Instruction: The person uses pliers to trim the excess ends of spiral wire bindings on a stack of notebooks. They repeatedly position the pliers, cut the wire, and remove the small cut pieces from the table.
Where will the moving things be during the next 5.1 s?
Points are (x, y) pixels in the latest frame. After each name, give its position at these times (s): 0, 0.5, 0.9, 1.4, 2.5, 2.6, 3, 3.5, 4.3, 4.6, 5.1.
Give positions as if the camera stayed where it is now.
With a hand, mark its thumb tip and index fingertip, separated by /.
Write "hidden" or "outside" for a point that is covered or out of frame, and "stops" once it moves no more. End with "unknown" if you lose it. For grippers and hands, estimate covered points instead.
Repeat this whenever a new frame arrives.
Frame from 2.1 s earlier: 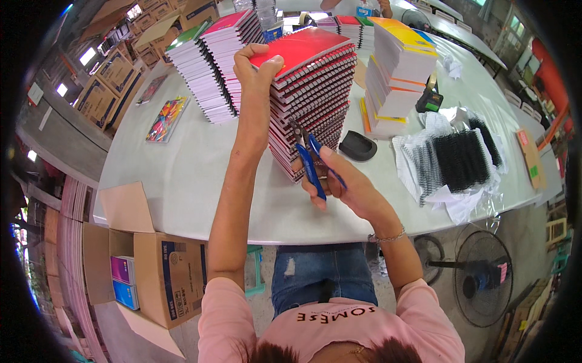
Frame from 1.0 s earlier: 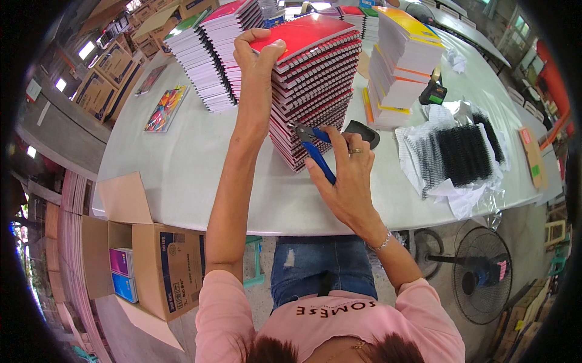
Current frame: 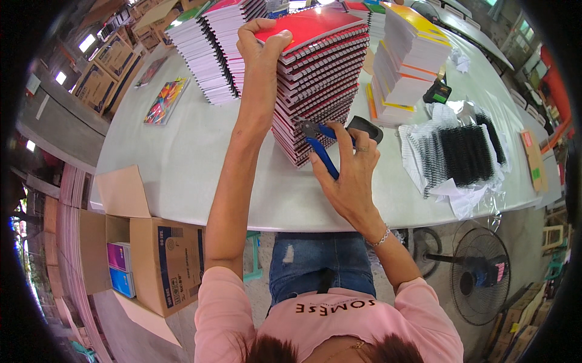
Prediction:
blue-handled cutting pliers: (317, 140) (316, 141) (315, 141) (317, 144) (314, 147) (313, 146) (310, 154) (314, 151) (312, 155) (322, 154) (319, 149)
left hand: (286, 32)/(273, 24) (286, 32)/(272, 23) (286, 32)/(273, 24) (285, 32)/(274, 27) (275, 30)/(265, 23) stops
right hand: (312, 159)/(332, 124) (310, 161)/(330, 126) (312, 159)/(329, 129) (315, 158)/(322, 142) (310, 164)/(328, 132) (309, 164)/(327, 133) (318, 159)/(303, 164) (310, 169)/(327, 135) (321, 155)/(303, 167) (316, 167)/(326, 148) (314, 167)/(333, 137)

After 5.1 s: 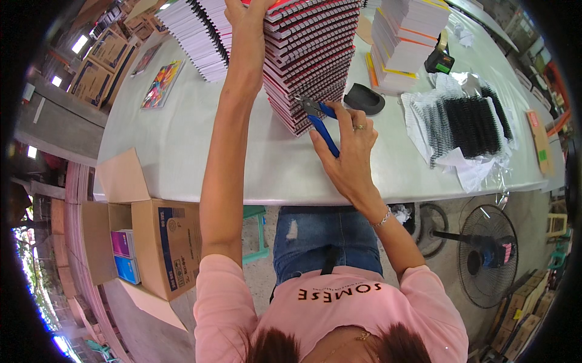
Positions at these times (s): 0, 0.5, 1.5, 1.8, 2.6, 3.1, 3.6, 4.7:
blue-handled cutting pliers: (316, 116) (311, 115) (313, 118) (310, 130) (312, 132) (316, 123) (313, 124) (313, 137)
left hand: outside outside outside outside outside outside outside (240, 355)/outside
right hand: (313, 135)/(331, 103) (305, 133)/(322, 105) (310, 134)/(325, 105) (316, 129)/(307, 128) (314, 133)/(309, 129) (312, 141)/(326, 110) (314, 140)/(324, 111) (320, 130)/(306, 145)

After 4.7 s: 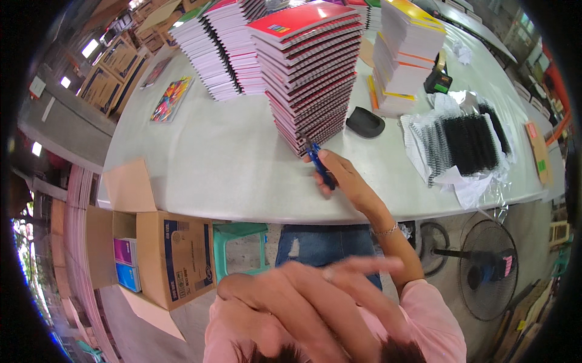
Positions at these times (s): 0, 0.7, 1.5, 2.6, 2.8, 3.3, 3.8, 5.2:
left hand: (247, 344)/outside (293, 45)/(292, 25) (292, 42)/(278, 22) stops
right hand: (322, 152)/(309, 166) (312, 170)/(328, 143) (309, 165)/(310, 153) (306, 173)/(321, 148) (304, 173)/(319, 148) (318, 156)/(306, 177) (304, 178)/(320, 152) (316, 168)/(326, 152)

